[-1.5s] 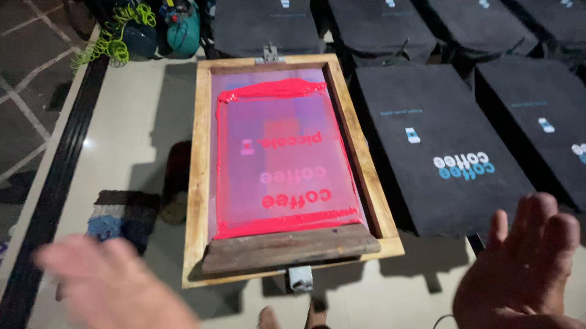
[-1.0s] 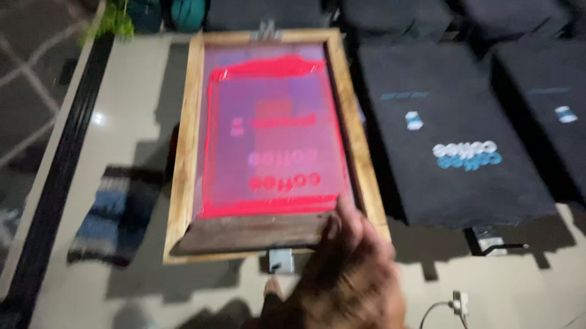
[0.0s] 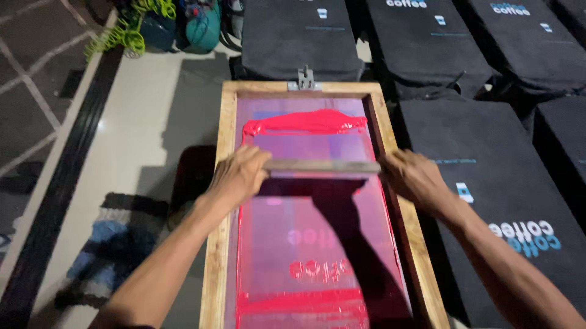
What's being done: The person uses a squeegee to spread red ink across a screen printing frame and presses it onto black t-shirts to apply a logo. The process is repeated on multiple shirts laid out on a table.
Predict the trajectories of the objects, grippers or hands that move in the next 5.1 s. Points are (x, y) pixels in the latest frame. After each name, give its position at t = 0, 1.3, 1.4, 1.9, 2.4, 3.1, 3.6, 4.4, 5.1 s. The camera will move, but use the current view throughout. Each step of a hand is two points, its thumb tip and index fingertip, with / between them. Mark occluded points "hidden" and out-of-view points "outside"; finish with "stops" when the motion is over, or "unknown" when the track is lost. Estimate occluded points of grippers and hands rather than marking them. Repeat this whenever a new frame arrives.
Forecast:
wooden squeegee: (316, 168) (312, 143) (312, 138) (307, 144) (309, 148) stops
left hand: (260, 175)/(269, 164) (268, 150)/(270, 139) (269, 147)/(270, 134) (263, 151)/(264, 142) (264, 154)/(265, 147) (257, 162)/(255, 155) stops
right hand: (389, 181)/(385, 164) (371, 150)/(366, 137) (370, 151)/(364, 134) (363, 149)/(360, 139) (365, 153)/(363, 141) (363, 155)/(366, 149) stops

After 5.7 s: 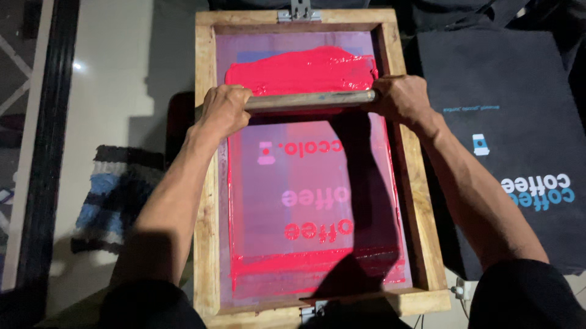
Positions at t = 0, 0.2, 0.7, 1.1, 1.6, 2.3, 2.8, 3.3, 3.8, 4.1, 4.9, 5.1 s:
wooden squeegee: (307, 101) (307, 112) (315, 220) (321, 270) (307, 100) (314, 234) (316, 186) (304, 86) (314, 220) (319, 282) (306, 91) (308, 136)
left hand: (243, 110)/(243, 107) (241, 121)/(242, 118) (242, 234)/(249, 228) (240, 288)/(255, 275) (238, 108)/(243, 105) (241, 249)/(251, 239) (242, 200)/(250, 186) (237, 96)/(245, 92) (241, 234)/(251, 222) (239, 295)/(254, 281) (237, 97)/(245, 93) (238, 144)/(245, 139)
right hand: (366, 108)/(376, 95) (368, 119)/(378, 106) (391, 214)/(393, 211) (389, 276)/(401, 260) (368, 106)/(373, 93) (393, 224)/(391, 218) (402, 177)/(390, 175) (368, 91)/(377, 85) (390, 217)/(394, 212) (385, 284)/(397, 269) (366, 97)/(373, 86) (372, 139)/(380, 129)

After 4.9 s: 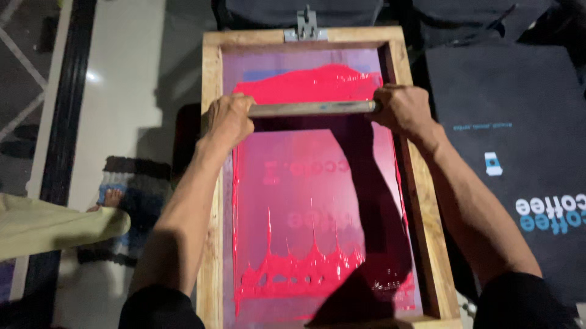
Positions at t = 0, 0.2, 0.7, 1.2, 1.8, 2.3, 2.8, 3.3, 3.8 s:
wooden squeegee: (311, 109) (313, 155) (327, 317) (341, 317) (347, 319) (347, 302) (331, 168) (328, 95) (342, 170)
wooden screen printing frame: (316, 169) (316, 169) (316, 169) (316, 169) (319, 169) (316, 173) (322, 181) (324, 179) (319, 179)
left hand: (243, 116)/(251, 112) (243, 163)/(250, 158) (245, 326)/(254, 325) (207, 324)/(194, 301) (200, 307)/(217, 314) (195, 315)/outside (196, 315)/outside (200, 312)/outside (192, 311)/outside
right hand: (372, 114)/(379, 104) (378, 158)/(387, 147) (399, 314)/(408, 303) (356, 318)/(358, 314) (359, 325)/(365, 317) (379, 301)/(364, 294) (345, 170)/(350, 168) (337, 103)/(349, 93) (358, 175)/(364, 170)

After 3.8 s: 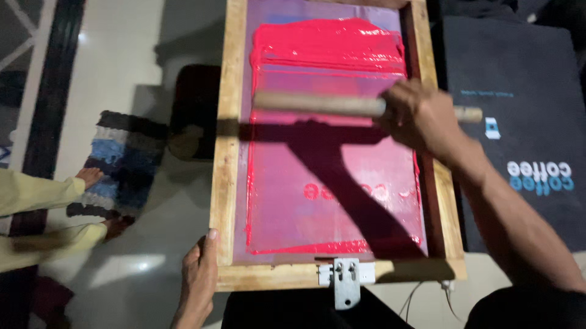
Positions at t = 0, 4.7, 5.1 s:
wooden squeegee: (366, 107) (396, 249) (396, 249)
wooden screen printing frame: (334, 128) (404, 151) (394, 113)
left hand: (210, 234)/(214, 254) (307, 215)/(301, 219) (267, 186)/(266, 198)

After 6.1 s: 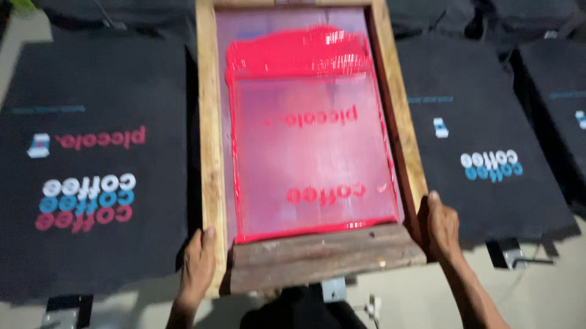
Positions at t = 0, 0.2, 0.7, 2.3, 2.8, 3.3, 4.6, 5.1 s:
wooden squeegee: (325, 258) (325, 258) (325, 258) (321, 239) (309, 138) (297, 78) (320, 238) (300, 109)
left hand: (209, 230)/(212, 246) (208, 231)/(210, 248) (206, 231)/(212, 244) (253, 256)/(253, 258) (239, 143)/(248, 134) (244, 78)/(246, 64) (244, 239)/(248, 239) (231, 116)/(233, 109)
right hand: (435, 194)/(436, 223) (432, 197)/(427, 227) (430, 193)/(424, 224) unknown

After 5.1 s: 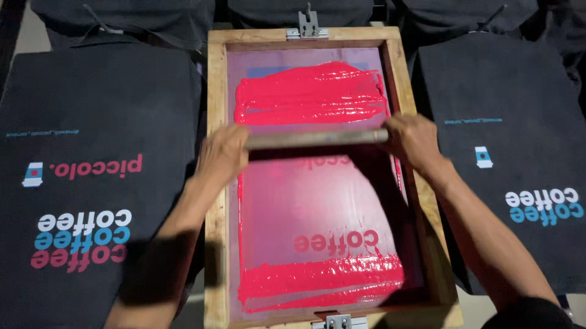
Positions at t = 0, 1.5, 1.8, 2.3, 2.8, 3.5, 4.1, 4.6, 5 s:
wooden squeegee: (314, 140) (310, 117) (314, 122) (333, 290) (316, 143) (327, 206) (341, 289) (352, 278) (354, 292)
left hand: (240, 153)/(241, 148) (238, 131)/(245, 121) (244, 133)/(248, 125) (253, 297)/(257, 296) (241, 158)/(248, 148) (248, 216)/(250, 210) (274, 319)/(257, 280) (211, 293)/(223, 299) (209, 295)/(219, 318)
right hand: (382, 140)/(389, 135) (374, 122)/(381, 110) (372, 128)/(383, 115) (425, 279)/(424, 278) (387, 147)/(388, 137) (401, 202)/(399, 191) (361, 290)/(354, 282) (369, 290)/(369, 277) (374, 312)/(367, 291)

